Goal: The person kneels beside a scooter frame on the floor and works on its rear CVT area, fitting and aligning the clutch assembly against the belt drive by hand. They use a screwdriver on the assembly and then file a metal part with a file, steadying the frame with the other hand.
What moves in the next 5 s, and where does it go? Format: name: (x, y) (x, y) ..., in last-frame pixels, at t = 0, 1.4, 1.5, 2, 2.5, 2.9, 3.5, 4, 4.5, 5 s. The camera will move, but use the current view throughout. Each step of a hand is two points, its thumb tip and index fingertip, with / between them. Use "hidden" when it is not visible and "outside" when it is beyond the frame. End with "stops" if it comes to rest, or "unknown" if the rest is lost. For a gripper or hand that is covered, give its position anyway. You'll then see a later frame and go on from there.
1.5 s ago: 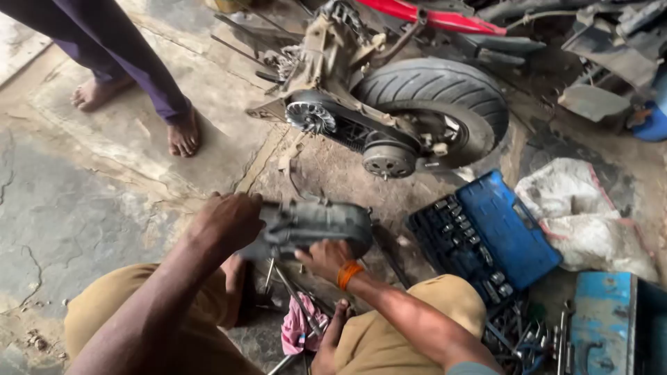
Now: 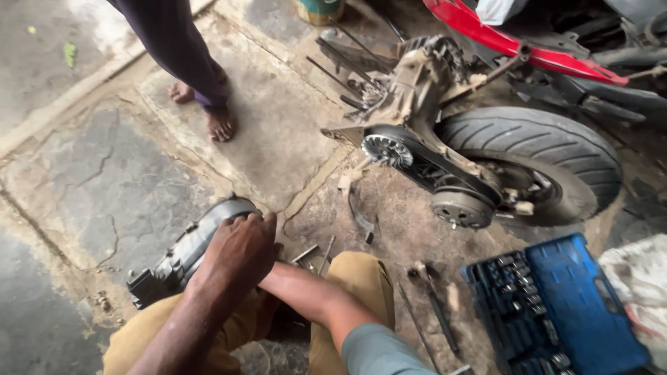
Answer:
grey metal CVT cover: (193, 253) (258, 272) (259, 271) (267, 252) (276, 227) stops
round metal clutch assembly: (462, 206) (462, 206) (462, 206) (462, 206) (475, 206) (489, 203) (460, 204) stops
left hand: (278, 248)/(266, 227) (298, 240)/(277, 228) (306, 240)/(286, 224) (327, 246)/(312, 228) (364, 251)/(358, 229) (367, 243)/(364, 232) (369, 257)/(369, 246) (342, 247)/(330, 242) (367, 239)/(358, 226) (443, 116)/(420, 106)
right hand: (237, 253)/(238, 246) (256, 319)/(255, 316) (258, 317)/(259, 313) (383, 190)/(388, 171) (422, 199)/(449, 174) (426, 192)/(455, 165) (475, 207)/(449, 203) (463, 202)/(489, 225) (457, 199)/(488, 221) (453, 201)/(491, 224)

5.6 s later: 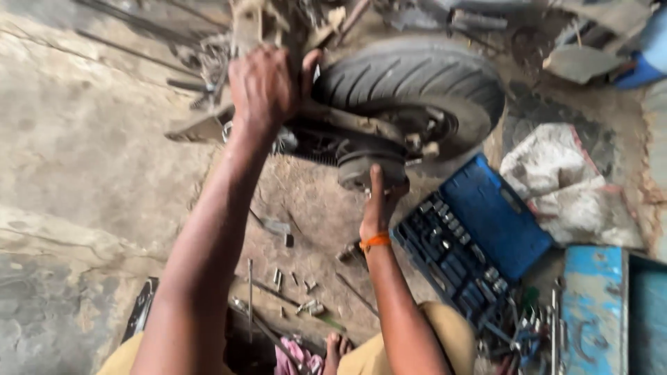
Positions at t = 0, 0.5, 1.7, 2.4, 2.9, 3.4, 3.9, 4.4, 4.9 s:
round metal clutch assembly: (371, 171) (376, 154) (374, 166) (376, 164) (375, 162) (371, 164) (369, 164) (375, 165) (377, 165)
scooter engine frame with rear wheel: (328, 96) (328, 78) (327, 92) (330, 97) stops
left hand: (316, 53)/(280, 84) (324, 31)/(296, 29) (312, 54)/(281, 71) (317, 239)/(313, 179) (272, 278)/(262, 252) (275, 284)/(272, 254) (277, 296)/(276, 260) (265, 292)/(268, 245) (293, 307)/(295, 264)
right hand: (376, 174)/(400, 171) (348, 170)/(416, 156) (344, 175)/(415, 164) (361, 169)/(417, 170) (350, 167)/(417, 165) (353, 158)/(385, 143) (352, 171)/(379, 143) (360, 163)/(386, 145) (303, 153)/(316, 131)

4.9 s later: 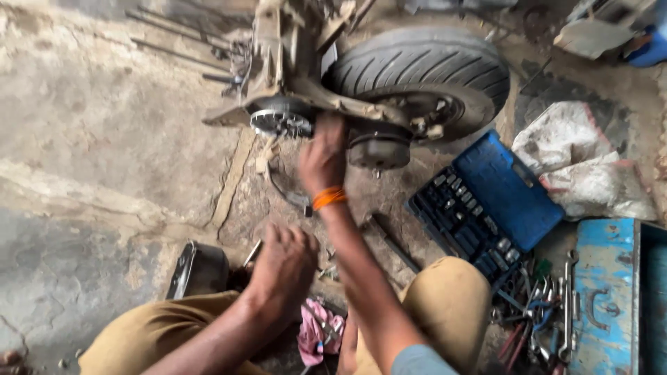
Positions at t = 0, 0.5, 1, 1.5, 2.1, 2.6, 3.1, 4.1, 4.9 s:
left hand: (301, 267)/(302, 232) (290, 265)/(287, 230) (292, 268)/(290, 229) (292, 260)/(289, 228) (334, 141)/(323, 162) (336, 118)/(329, 118) (333, 120)/(332, 123) (330, 130)/(323, 143) (361, 135)/(357, 141)
right hand: (311, 135)/(323, 116) (347, 127)/(341, 128) (353, 127)/(322, 133) (358, 125)/(328, 131) (348, 164)/(340, 167) (371, 140)/(363, 147) (357, 148)/(352, 155) (386, 136)/(384, 137) (424, 140)/(409, 145)

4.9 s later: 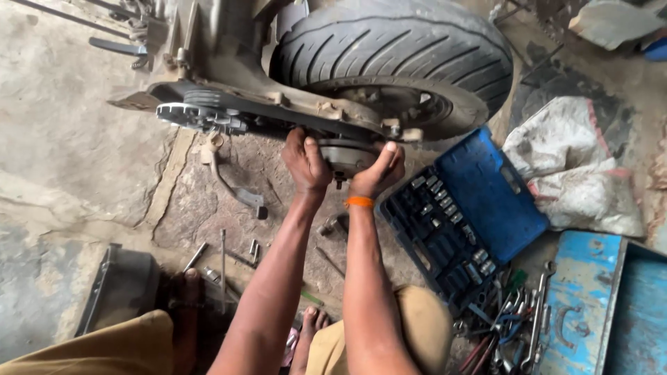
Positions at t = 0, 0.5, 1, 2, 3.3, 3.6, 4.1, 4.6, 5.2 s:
left hand: (310, 138)/(309, 141) (315, 137)/(311, 130) (308, 136)/(311, 148) (313, 134)/(313, 140) (318, 142)/(300, 142) (318, 132)/(319, 146) (304, 143)/(296, 141) (313, 134)/(314, 149) (307, 136)/(302, 153)
right hand: (394, 145)/(377, 148) (387, 150)/(375, 147) (383, 149)/(372, 156) (384, 152)/(378, 151) (381, 152)/(376, 147) (386, 147)/(378, 144) (388, 147)/(385, 156) (384, 159)/(375, 153) (385, 153)/(377, 150)

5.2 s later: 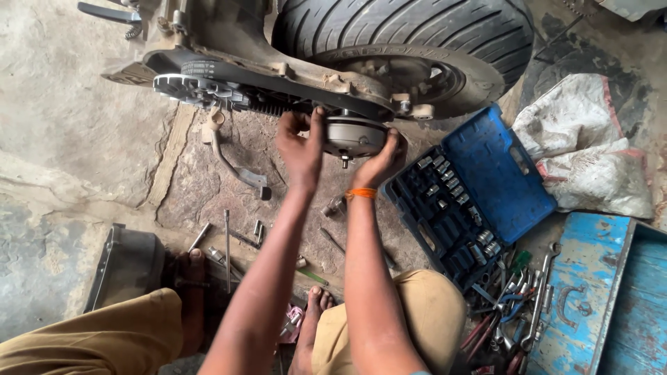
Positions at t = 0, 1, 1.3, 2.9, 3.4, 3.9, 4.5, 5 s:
scooter engine frame with rear wheel: (294, 50) (282, 39) (283, 35) hidden hidden (294, 49) (309, 59) (309, 59)
left hand: (317, 113)/(310, 131) outside outside unknown
right hand: (398, 132)/(389, 129) (317, 147)/(392, 147) (314, 145)/(392, 147) (340, 146)/(393, 150) (377, 149)/(398, 144) (388, 132)/(405, 115) (380, 126)/(390, 93) (375, 123)/(389, 91)

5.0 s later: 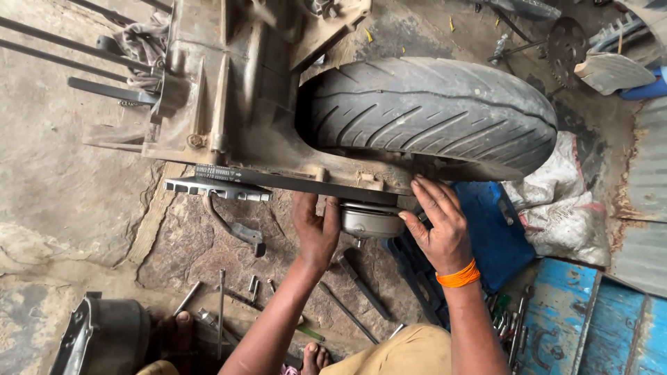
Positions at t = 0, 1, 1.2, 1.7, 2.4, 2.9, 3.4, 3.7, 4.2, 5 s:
round metal clutch assembly: (370, 220) (368, 215) (375, 211) (367, 216) (365, 203) stops
green-handled screwdriver: (513, 310) (513, 310) (513, 310) (513, 310) (513, 310) (513, 310) (513, 310) (513, 310) (513, 310) (558, 217)
left hand: (334, 192)/(330, 176) (322, 197)/(325, 192) (338, 195)/(331, 189) (337, 204)/(322, 202) (336, 245)/(306, 232) (276, 317)/(258, 317) (247, 292)/(218, 286) (155, 266)/(125, 265) (246, 308)/(217, 302) (274, 326)/(247, 299)
right hand: (400, 211)/(414, 180) (423, 197)/(419, 181) (422, 201)/(422, 183) (406, 231)/(409, 219) (346, 260)/(344, 257) (276, 336)/(278, 332) (510, 329)/(510, 324) (469, 314)/(478, 316) (482, 317)/(476, 317) (554, 254)/(586, 241)

